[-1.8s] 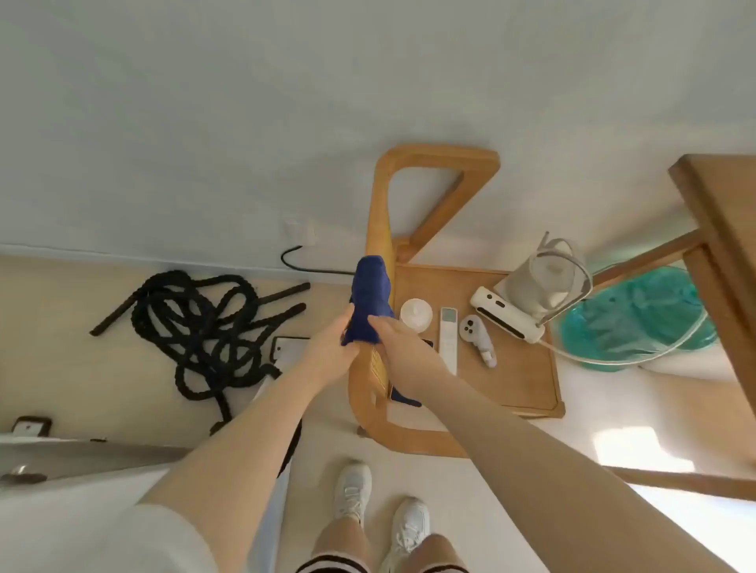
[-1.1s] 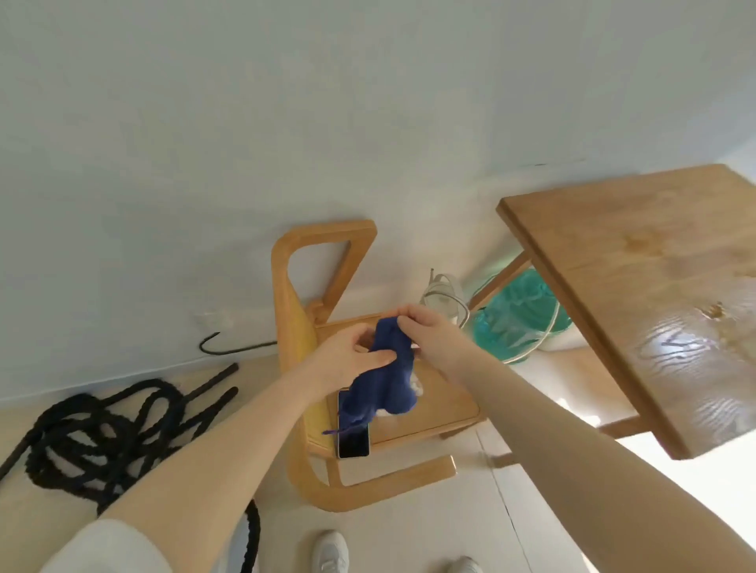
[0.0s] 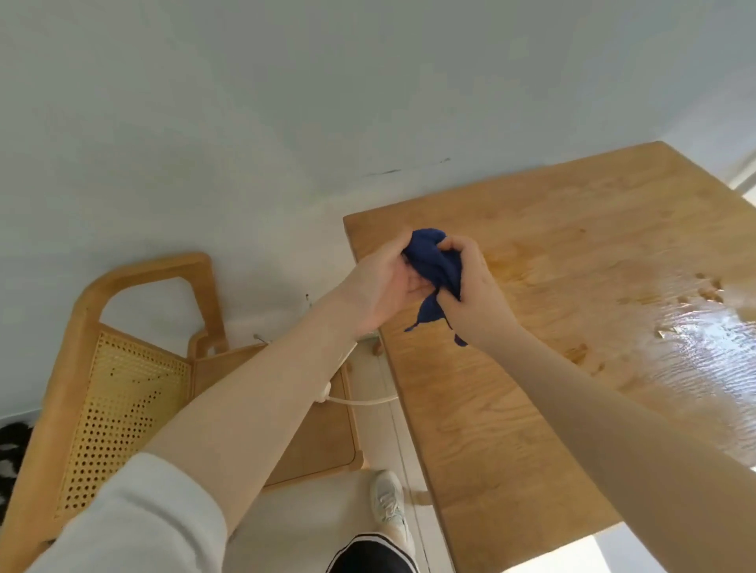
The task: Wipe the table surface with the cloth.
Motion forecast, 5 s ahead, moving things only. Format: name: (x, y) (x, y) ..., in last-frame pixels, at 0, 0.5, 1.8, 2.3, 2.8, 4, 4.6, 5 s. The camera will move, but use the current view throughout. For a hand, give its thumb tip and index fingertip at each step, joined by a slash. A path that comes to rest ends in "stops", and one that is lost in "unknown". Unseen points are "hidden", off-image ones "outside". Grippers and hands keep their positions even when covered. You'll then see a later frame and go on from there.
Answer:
blue cloth: (433, 267) (408, 185) (383, 228) (408, 221) (415, 214) (446, 202) (456, 203) (474, 227)
left hand: (404, 231)/(439, 242) (414, 280)/(367, 237) (424, 298)/(365, 252) (423, 298)/(364, 255) (423, 298)/(364, 256) (473, 293)/(413, 246) (472, 294)/(413, 247) (475, 293)/(429, 245)
right hand: (441, 290)/(436, 249) (405, 212)/(383, 181) (366, 247)/(355, 223) (391, 241)/(382, 221) (401, 236)/(389, 211) (428, 225)/(415, 202) (437, 219)/(432, 210) (461, 253)/(453, 238)

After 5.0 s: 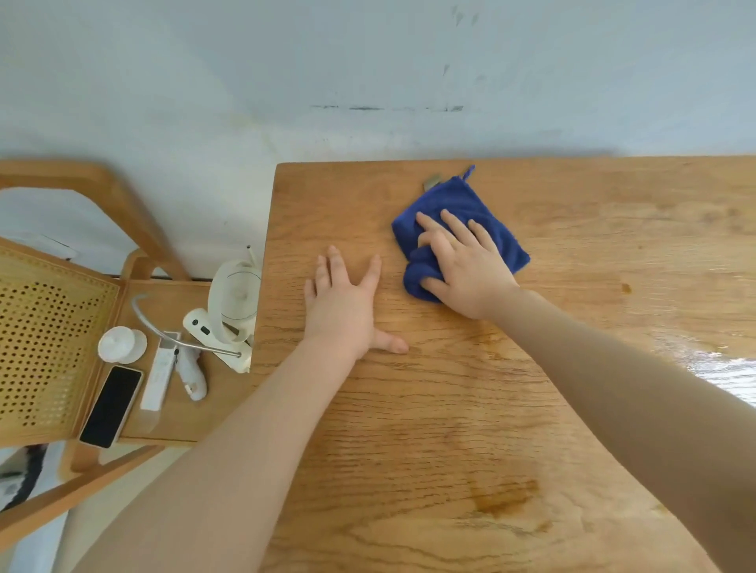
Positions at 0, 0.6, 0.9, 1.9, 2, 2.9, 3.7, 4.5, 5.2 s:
blue cloth: (456, 236) (488, 223) (503, 189) (511, 209) (512, 186) (546, 240) (558, 204) (583, 198) (611, 209)
left hand: (411, 344)/(376, 247) (407, 346)/(377, 241) (412, 338)/(400, 259) (485, 368)/(436, 251) (485, 368)/(435, 252) (489, 368)/(435, 251) (490, 363)/(438, 249) (558, 357)/(518, 251) (579, 355)/(522, 245)
right hand: (422, 272)/(421, 243) (456, 261)/(436, 224) (467, 205)/(455, 174) (479, 252)/(459, 208) (474, 216)/(462, 174) (506, 294)/(501, 231) (511, 234)/(517, 182) (543, 222)/(539, 183) (572, 252)/(565, 199)

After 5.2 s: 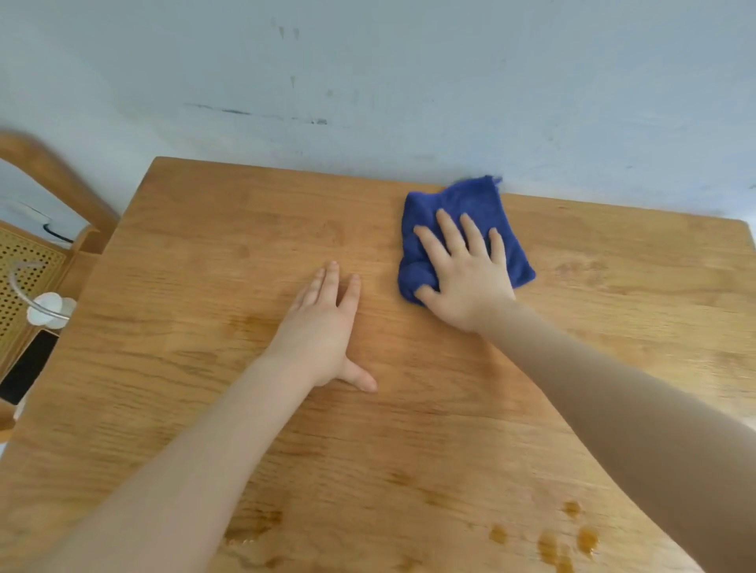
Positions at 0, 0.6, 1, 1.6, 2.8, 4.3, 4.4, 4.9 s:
blue cloth: (461, 240) (466, 271) (483, 218) (522, 221) (549, 282) (593, 262) (610, 239) (634, 246)
left hand: (382, 386)/(356, 264) (382, 387)/(354, 265) (383, 387)/(356, 267) (489, 369)/(431, 258) (490, 370)/(430, 257) (519, 363)/(454, 259) (547, 361)/(473, 258) (602, 390)/(549, 278)
right hand: (414, 279)/(421, 224) (433, 327)/(440, 285) (439, 246)/(443, 195) (477, 241)/(482, 191) (503, 321)/(502, 257) (545, 300)/(541, 242) (556, 261)/(563, 210) (583, 278)/(585, 222)

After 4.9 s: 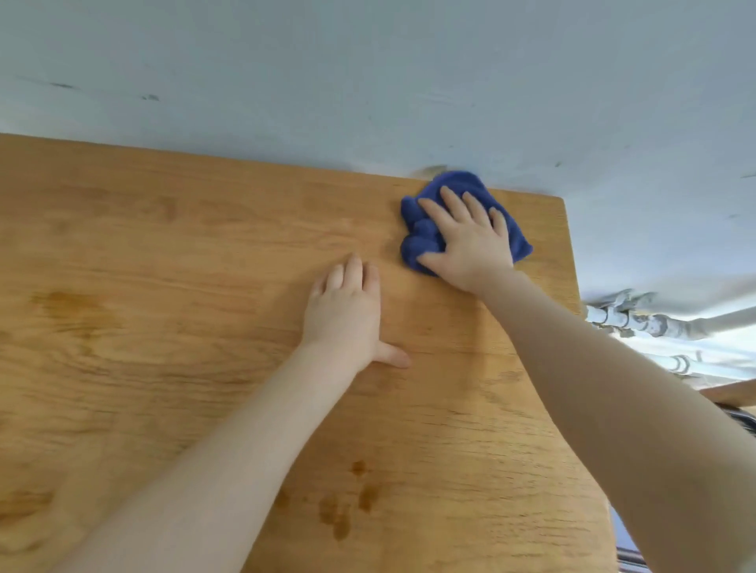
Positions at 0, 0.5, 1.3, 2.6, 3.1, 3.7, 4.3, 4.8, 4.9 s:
blue cloth: (461, 222) (489, 242) (544, 265) (516, 393) (462, 372) (410, 379) (391, 365) (354, 383) (352, 373)
left hand: (413, 356)/(372, 251) (415, 357)/(375, 249) (478, 408)/(442, 283) (389, 433)/(361, 336) (328, 446)/(284, 329) (326, 447)/(282, 329) (326, 444)/(282, 326) (274, 483)/(230, 347) (247, 491)/(210, 353)
right hand: (417, 253)/(421, 201) (446, 275)/(447, 220) (504, 296)/(513, 237) (463, 438)/(450, 366) (409, 412)/(402, 348) (367, 427)/(350, 362) (353, 411)/(330, 351) (310, 415)/(297, 354) (312, 401)/(294, 345)

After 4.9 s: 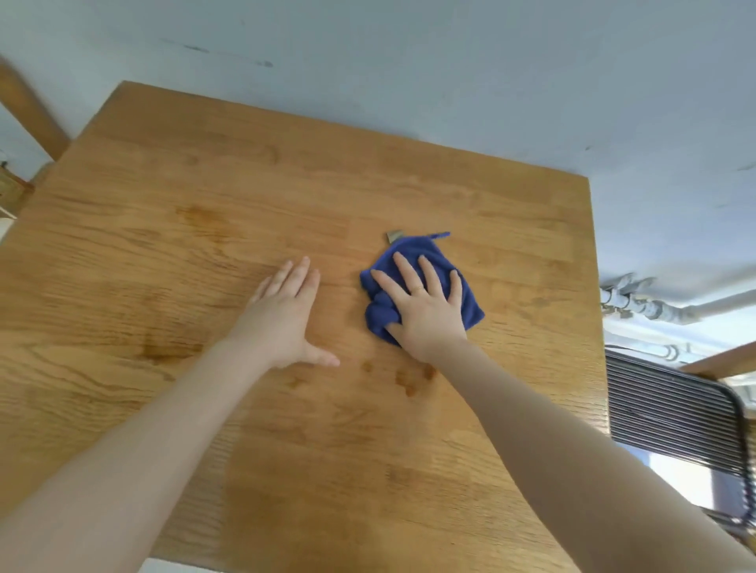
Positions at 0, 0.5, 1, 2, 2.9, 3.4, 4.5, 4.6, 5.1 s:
blue cloth: (418, 288) (381, 300) (355, 276) (313, 233) (247, 241) (209, 245) (178, 246) (180, 221) (91, 238)
left hand: (344, 357)/(316, 259) (331, 341)/(292, 248) (331, 343)/(291, 247) (198, 294)/(177, 241) (180, 292)/(150, 215) (177, 297)/(137, 215) (121, 295)/(94, 205) (82, 281)/(51, 196) (44, 292)/(15, 216)
right hand: (385, 307)/(375, 263) (346, 330)/(334, 281) (315, 306)/(311, 257) (274, 255)/(274, 214) (220, 268)/(205, 222) (177, 281)/(157, 235) (149, 272)/(129, 229) (152, 243)/(137, 205) (63, 268)/(41, 223)

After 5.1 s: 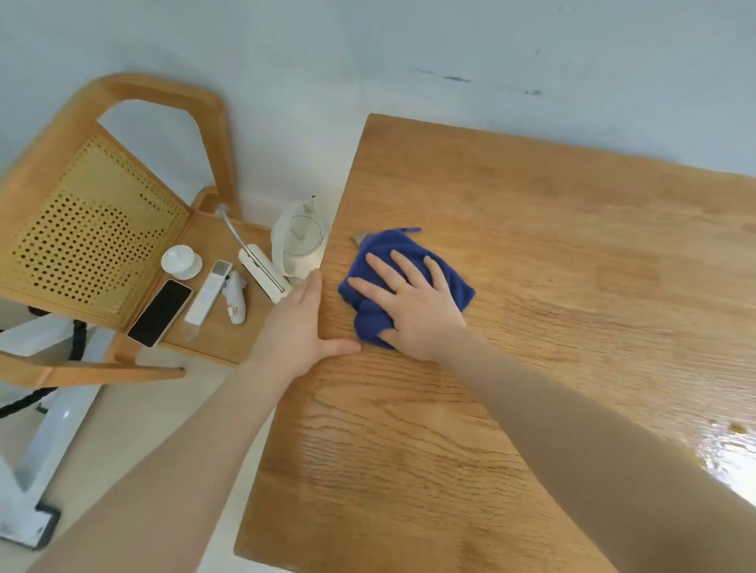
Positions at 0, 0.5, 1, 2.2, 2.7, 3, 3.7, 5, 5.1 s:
blue cloth: (402, 286) (372, 269) (448, 247) (353, 346) (362, 349) (384, 290) (425, 334) (526, 430) (525, 419)
left hand: (365, 343)/(317, 262) (365, 345)/(322, 261) (367, 342)/(322, 260) (307, 398)/(292, 290) (337, 429)/(286, 346) (337, 423)/(286, 347) (357, 445)/(319, 370) (451, 489)/(348, 404) (452, 489)/(349, 406)
right hand: (373, 317)/(351, 271) (345, 302)/(323, 256) (411, 269)/(412, 221) (327, 394)/(299, 340) (333, 392)/(310, 336) (351, 325)/(339, 273) (387, 375)/(380, 315) (499, 492)/(469, 423) (499, 473)/(470, 412)

